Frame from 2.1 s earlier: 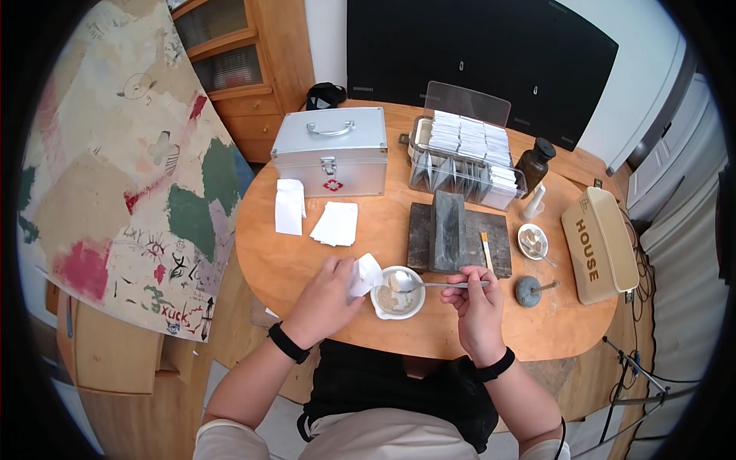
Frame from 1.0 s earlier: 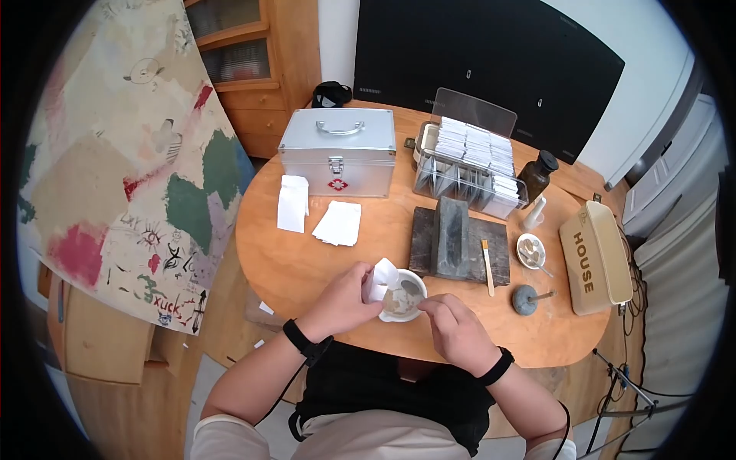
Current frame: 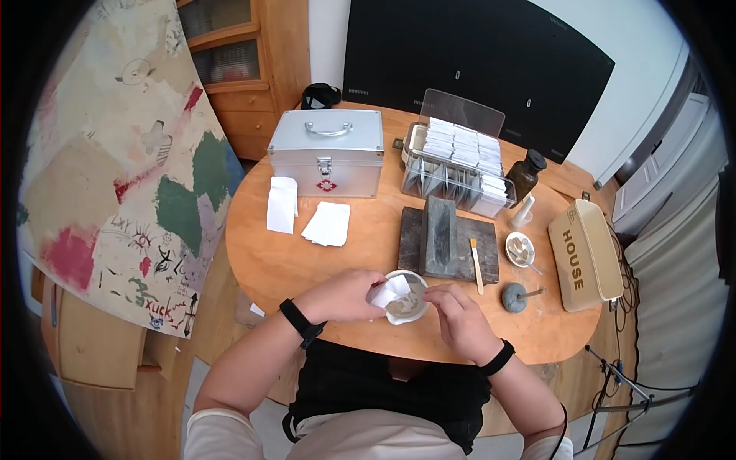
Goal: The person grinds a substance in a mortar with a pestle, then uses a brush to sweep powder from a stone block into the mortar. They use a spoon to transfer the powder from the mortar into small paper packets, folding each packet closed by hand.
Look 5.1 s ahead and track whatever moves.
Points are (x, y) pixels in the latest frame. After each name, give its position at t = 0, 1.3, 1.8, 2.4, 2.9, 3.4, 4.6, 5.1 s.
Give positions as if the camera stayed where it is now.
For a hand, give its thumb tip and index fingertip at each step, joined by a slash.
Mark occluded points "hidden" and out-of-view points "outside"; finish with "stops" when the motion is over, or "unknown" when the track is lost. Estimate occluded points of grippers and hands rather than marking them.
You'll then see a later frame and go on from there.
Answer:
white paper packet: (389, 291) (376, 265) (381, 270) stops
left hand: (383, 313)/(383, 289) (376, 290)/(364, 257) (380, 293)/(368, 261) stops
right hand: (438, 307)/(427, 299) (438, 307)/(430, 296) (433, 299)/(428, 290) (438, 291)/(431, 287) (440, 309)/(432, 301) (429, 316)/(418, 303) (436, 306)/(430, 294) (426, 296)/(412, 290)

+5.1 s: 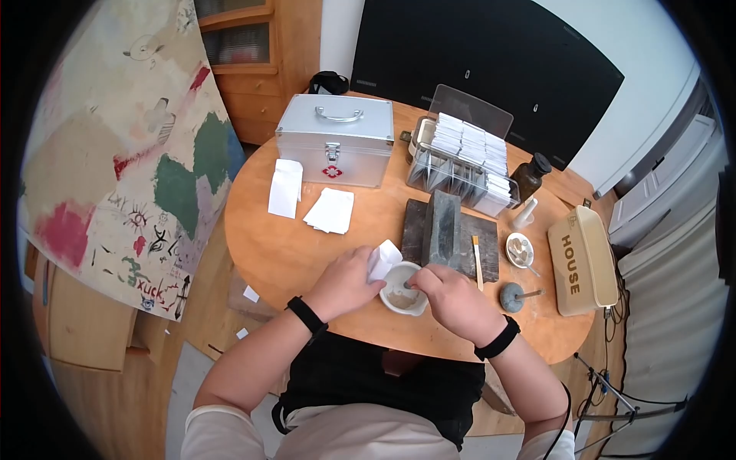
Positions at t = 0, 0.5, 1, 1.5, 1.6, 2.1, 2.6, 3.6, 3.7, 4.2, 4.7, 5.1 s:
metal spoon: (412, 283) (421, 277) (432, 286) (427, 291) (426, 288) (425, 293) (441, 288) (421, 287) (429, 282) (429, 288) (427, 297) (427, 294)
left hand: (381, 285)/(369, 251) (381, 286)/(369, 252) (382, 287)/(370, 251) (382, 286)/(370, 251) (383, 286)/(371, 252) (383, 284)/(370, 250) (361, 286)/(358, 251) (376, 286)/(366, 254) stops
right hand: (429, 289)/(416, 282) (431, 282)/(426, 271) (459, 280)/(448, 281) (455, 273)/(443, 276) (455, 269)/(442, 273) (456, 275)/(445, 278) (482, 273)/(469, 274) (447, 288)/(437, 286) (451, 282)/(440, 281) (456, 284)/(446, 284) (455, 279)/(446, 277) (456, 277)/(446, 277)

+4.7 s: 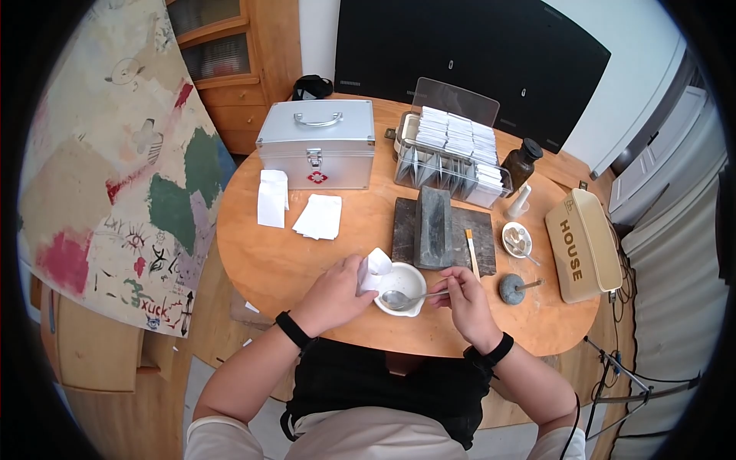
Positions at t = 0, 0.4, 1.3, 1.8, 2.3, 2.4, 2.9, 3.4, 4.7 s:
metal spoon: (422, 297) (422, 294) (422, 274) (422, 286) (418, 288) (418, 273) (421, 275) (423, 283) (419, 292)
right hand: (449, 277)/(440, 275) (450, 274)/(440, 274) (443, 301)/(431, 283) (445, 282)/(436, 278) (443, 280)/(432, 277) (442, 279)/(431, 276) (449, 280)/(434, 278) (448, 284)/(433, 276) (444, 275)/(434, 275)

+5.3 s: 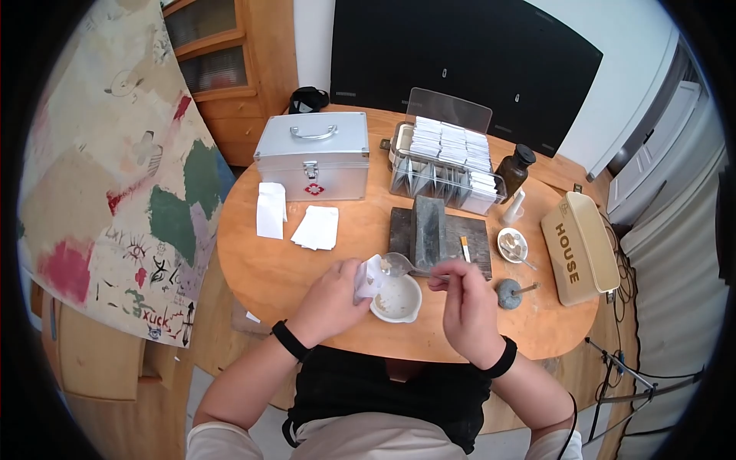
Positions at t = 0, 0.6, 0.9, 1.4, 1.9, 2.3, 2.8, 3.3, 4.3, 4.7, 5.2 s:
metal spoon: (423, 273) (416, 291) (419, 286) (422, 287) (413, 308) (412, 305) (413, 303) (417, 297) (416, 290) (412, 291) (405, 299)
right hand: (450, 277)/(439, 270) (440, 306)/(428, 290) (443, 295)/(431, 289) (448, 291)/(434, 288) (434, 305)/(426, 302) (434, 294)/(426, 297) (437, 292)/(429, 295) (444, 284)/(438, 284) (428, 312)/(421, 300) (425, 311)/(417, 299) (428, 311)/(414, 299)

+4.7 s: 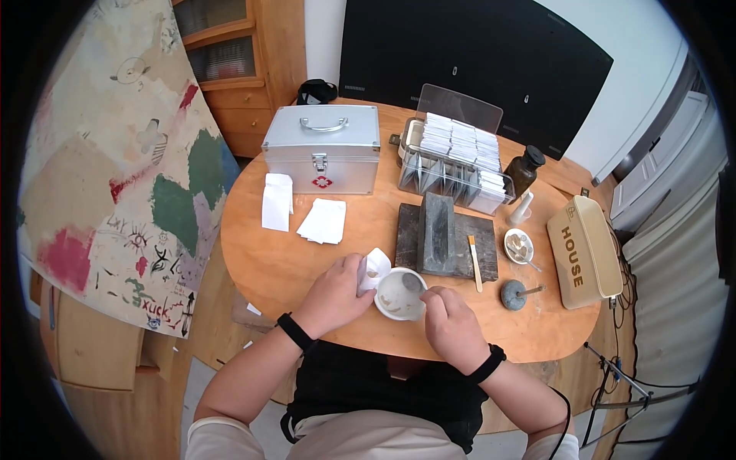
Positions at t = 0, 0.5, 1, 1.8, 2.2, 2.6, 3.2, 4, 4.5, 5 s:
metal spoon: (420, 289) (413, 297) (407, 300) (414, 303) (420, 289) (415, 313) (413, 300) (440, 289) (415, 276) (413, 296)
right hand: (432, 309)/(425, 298) (435, 310)/(421, 297) (436, 317)/(418, 313) (444, 310)/(423, 301) (445, 304)/(429, 294) (429, 319)/(424, 312) (428, 298)/(424, 293) (466, 287)/(463, 278) (438, 315)/(420, 298) (442, 309)/(427, 303)

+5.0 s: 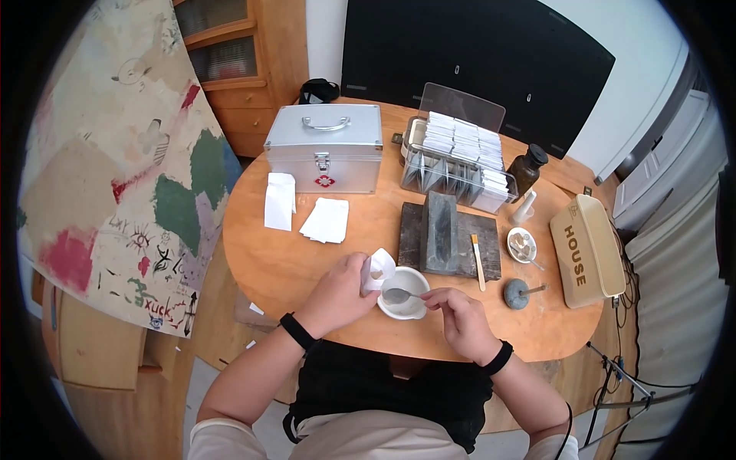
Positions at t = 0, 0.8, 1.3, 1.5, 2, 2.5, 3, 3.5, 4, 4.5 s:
metal spoon: (416, 296) (422, 304) (412, 315) (411, 307) (416, 281) (438, 272) (421, 290) (418, 312) (410, 312) (425, 289)
right hand: (445, 309)/(430, 303) (448, 320)/(437, 313) (427, 330)/(418, 327) (429, 314)/(421, 313) (437, 314)/(427, 301) (458, 311)/(445, 294) (447, 305)/(433, 296) (436, 334)/(426, 325) (420, 324)/(418, 318) (443, 300)/(441, 293)

